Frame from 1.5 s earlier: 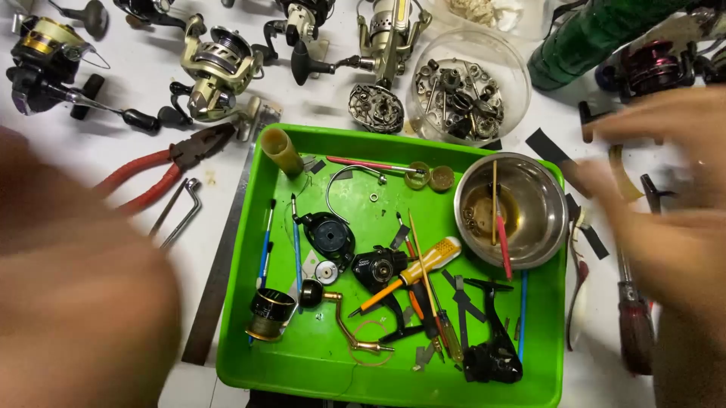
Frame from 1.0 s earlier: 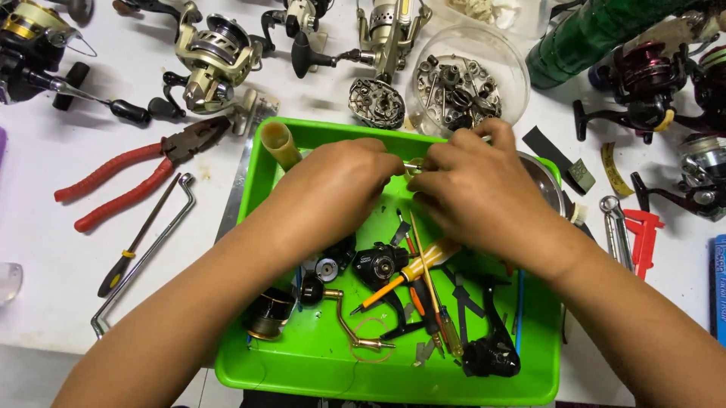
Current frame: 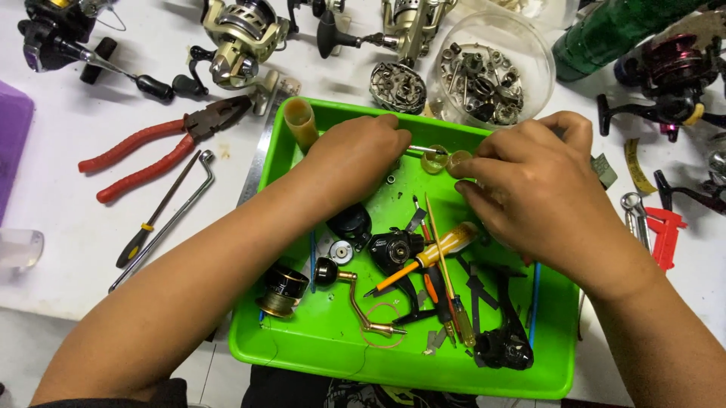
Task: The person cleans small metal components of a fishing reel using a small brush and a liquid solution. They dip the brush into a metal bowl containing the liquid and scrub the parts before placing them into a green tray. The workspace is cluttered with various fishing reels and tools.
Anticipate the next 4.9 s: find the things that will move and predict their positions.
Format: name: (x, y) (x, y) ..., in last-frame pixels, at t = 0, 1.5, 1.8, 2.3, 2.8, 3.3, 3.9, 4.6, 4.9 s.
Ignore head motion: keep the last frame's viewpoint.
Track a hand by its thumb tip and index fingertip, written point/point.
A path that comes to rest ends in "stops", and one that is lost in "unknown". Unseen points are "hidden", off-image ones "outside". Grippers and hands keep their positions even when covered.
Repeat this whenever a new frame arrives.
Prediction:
curved metal bail wire with silver end fitting: hidden (402, 145) (399, 144) (401, 143) (398, 137) (418, 154) (478, 134) (481, 136) (487, 140)
small metal roller ring: (390, 179) (390, 179) (390, 179) (390, 179) (445, 163) (529, 138) (542, 131) (523, 120) (526, 119)
left hand: (379, 157)/(383, 157) (411, 156)/(417, 142) (407, 155)/(412, 141) (402, 150)/(409, 139) (396, 143)/(404, 133) (417, 163)/(423, 153) (484, 149)/(486, 139) (480, 145)/(487, 138) (484, 150)/(492, 143)
right hand: (458, 187)/(456, 173) (441, 177)/(438, 161) (439, 175)/(437, 160) (408, 178)/(421, 178) (402, 176)/(411, 174) (538, 148)/(521, 133) (551, 139)/(528, 130) (518, 131)/(526, 116) (518, 127)/(530, 115)

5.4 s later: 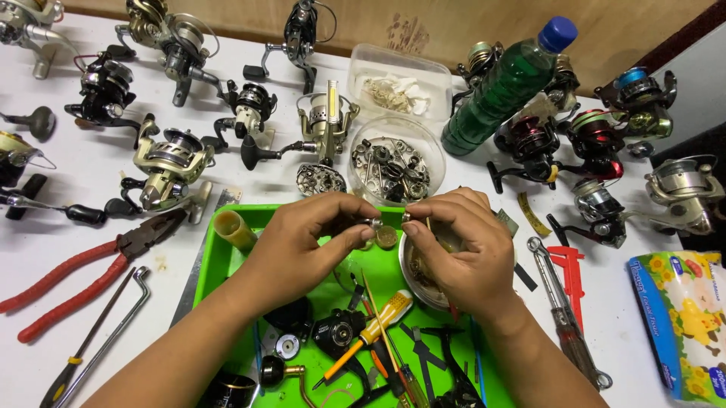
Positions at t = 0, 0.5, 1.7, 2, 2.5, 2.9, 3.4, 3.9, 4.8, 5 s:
curved metal bail wire with silver end fitting: (365, 223) (355, 228) (378, 232) (378, 232) (379, 233) (379, 232) (363, 227) (364, 223) (361, 253) (362, 252)
small metal roller ring: (406, 216) (391, 224) (387, 230) (387, 231) (386, 231) (386, 231) (402, 231) (408, 228) (408, 217) (408, 217)
left hand: (371, 232)/(374, 219) (375, 235)/(374, 221) (367, 235)/(375, 226) (367, 236)/(376, 228) (365, 233)/(376, 228) (365, 234)/(376, 229) (368, 234)/(368, 223) (366, 223)/(371, 212) (384, 266)/(391, 256) (385, 268)/(390, 257)
right hand: (406, 222)/(407, 212) (394, 230)/(395, 222) (388, 235)/(393, 229) (388, 238)/(395, 230) (386, 240)/(394, 232) (388, 238)/(391, 232) (401, 236)/(406, 231) (413, 236)/(406, 222) (410, 224)/(414, 209) (406, 224)/(412, 213)

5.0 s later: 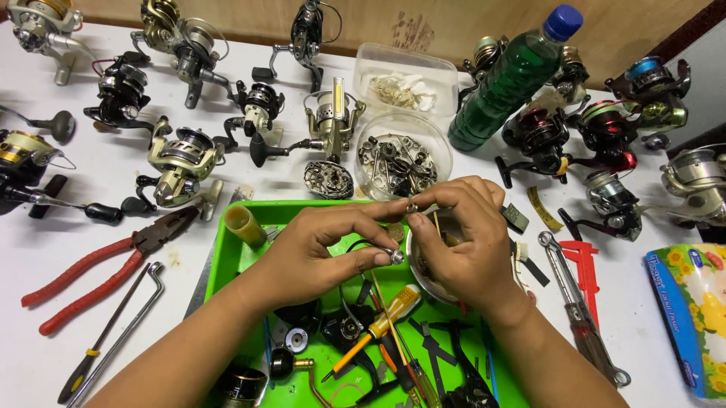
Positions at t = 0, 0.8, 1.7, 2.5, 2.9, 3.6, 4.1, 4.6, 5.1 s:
curved metal bail wire with silver end fitting: (365, 241) (361, 241) (369, 238) (370, 234) (368, 232) (373, 227) (364, 208) (365, 215) (371, 221)
small metal roller ring: (411, 207) (407, 211) hidden (411, 228) (408, 226) (412, 217) (432, 195) (427, 199) (399, 219)
left hand: (389, 257)/(394, 247) (393, 254)/(397, 246) (392, 251)/(396, 245) (386, 243)/(390, 238) (381, 240)/(387, 234) (377, 233)/(380, 226) (362, 213)/(365, 209) (372, 214)/(376, 209) (378, 219)/(386, 214)
right hand: (409, 215)/(415, 204) (408, 214)/(407, 206) (406, 228)/(408, 218) (404, 231)/(413, 224) (403, 230)/(413, 222) (417, 224)/(412, 207) (442, 203)/(425, 188) (434, 207)/(419, 193) (403, 226)/(401, 208)

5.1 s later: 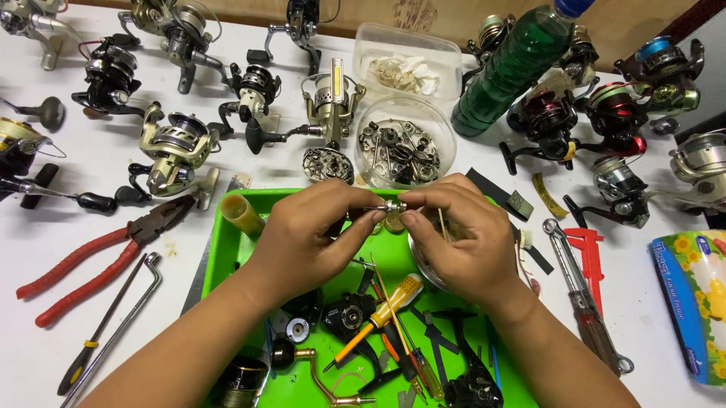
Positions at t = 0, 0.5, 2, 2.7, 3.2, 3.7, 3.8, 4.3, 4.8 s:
curved metal bail wire with silver end fitting: (372, 209) (379, 212) (284, 150) (276, 148) (318, 155) (330, 161) (332, 161) (303, 172) (305, 172)
small metal roller ring: (402, 206) (393, 209) hidden (329, 242) stops
small pink-handled paintbrush: hidden hidden (320, 216) (323, 201) (460, 153) (417, 200) (414, 205) (419, 201) (420, 188)
left hand: (379, 207)/(387, 201) (377, 212)/(383, 209) (273, 159)/(284, 152) (264, 160)/(276, 155) (309, 160)/(317, 160) (329, 165)/(326, 173) stops
right hand: (405, 214)/(403, 195) (396, 216)/(396, 201) (328, 234)/(342, 232) (339, 201)/(348, 198) (446, 172)/(451, 162) (410, 211)/(407, 202) (409, 215)/(403, 205) (411, 213)/(408, 204) (412, 202)/(411, 197)

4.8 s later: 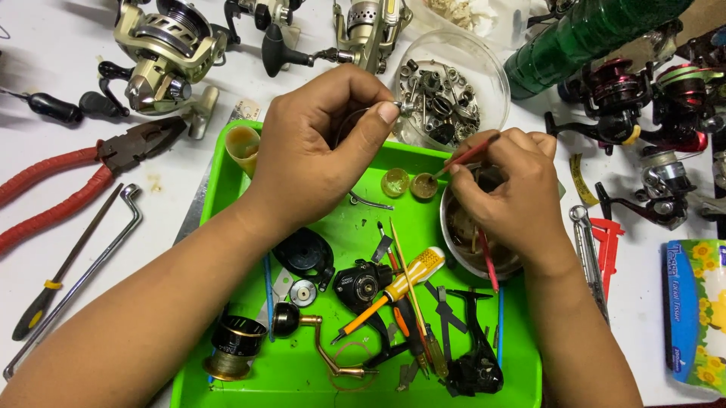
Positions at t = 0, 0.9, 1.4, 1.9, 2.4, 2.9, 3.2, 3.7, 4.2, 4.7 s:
curved metal bail wire with silver end fitting: (354, 113) (398, 116) (418, 161) (420, 168) (424, 168) (423, 161) (422, 159) (426, 155) (390, 202) (404, 198)
small pink-handled paintbrush: (470, 153) (518, 136) (590, 163) (564, 170) (577, 171) (572, 189) (561, 189) (565, 194) (563, 196) (575, 208)
left hand: (391, 108)/(380, 123) (397, 119)/(392, 132) (422, 164)/(416, 168) (429, 173)/(424, 176) (427, 171)/(424, 173) (427, 166)/(424, 167) (427, 166)/(421, 167) (424, 161)/(418, 163) (421, 159)/(422, 156) (417, 159)/(423, 155)
right hand: (456, 169)/(456, 162) (505, 140)/(510, 133) (570, 168)/(570, 157) (541, 174)/(542, 162) (556, 173)/(556, 164) (542, 182)/(554, 179) (532, 182)/(541, 180) (535, 183)/(539, 185) (531, 182)/(540, 184) (534, 192)/(540, 187)

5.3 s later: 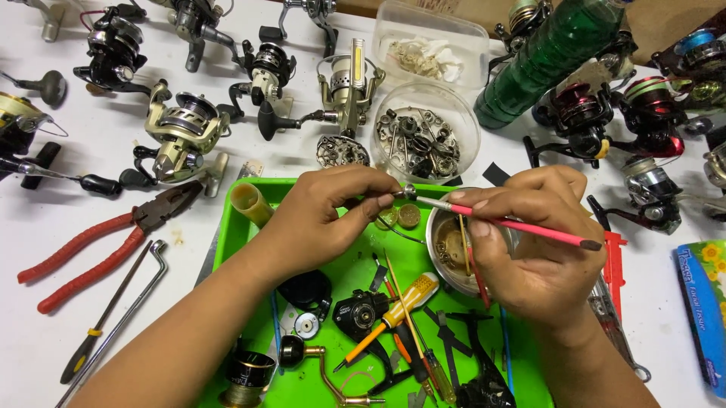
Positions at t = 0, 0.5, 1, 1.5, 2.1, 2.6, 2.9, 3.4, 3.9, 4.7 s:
curved metal bail wire with silver end fitting: (383, 222) (392, 217) (395, 217) (397, 223) (392, 221) (389, 222) (387, 221) (381, 229) (379, 230) (345, 192)
small pink-handled paintbrush: (507, 222) (524, 212) (515, 216) (517, 210) (511, 222) (512, 222) (516, 217) (507, 220) (507, 222) (512, 202)
left hand: (389, 201)/(397, 193) (387, 202)/(397, 196) (385, 201)/(395, 198) (386, 207)/(401, 199) (385, 206)/(400, 198) (380, 208)/(400, 201) (386, 211)/(404, 202) (382, 211)/(405, 201) (378, 208)/(402, 198) (345, 153)/(355, 144)
right hand: (473, 214)/(477, 211) (494, 204)/(499, 202) (485, 208)/(493, 208) (488, 204)/(495, 204) (475, 214)/(481, 212) (477, 212)/(487, 212) (486, 210)/(498, 211) (474, 218)/(483, 213) (478, 220)/(483, 213) (485, 207)/(487, 188)

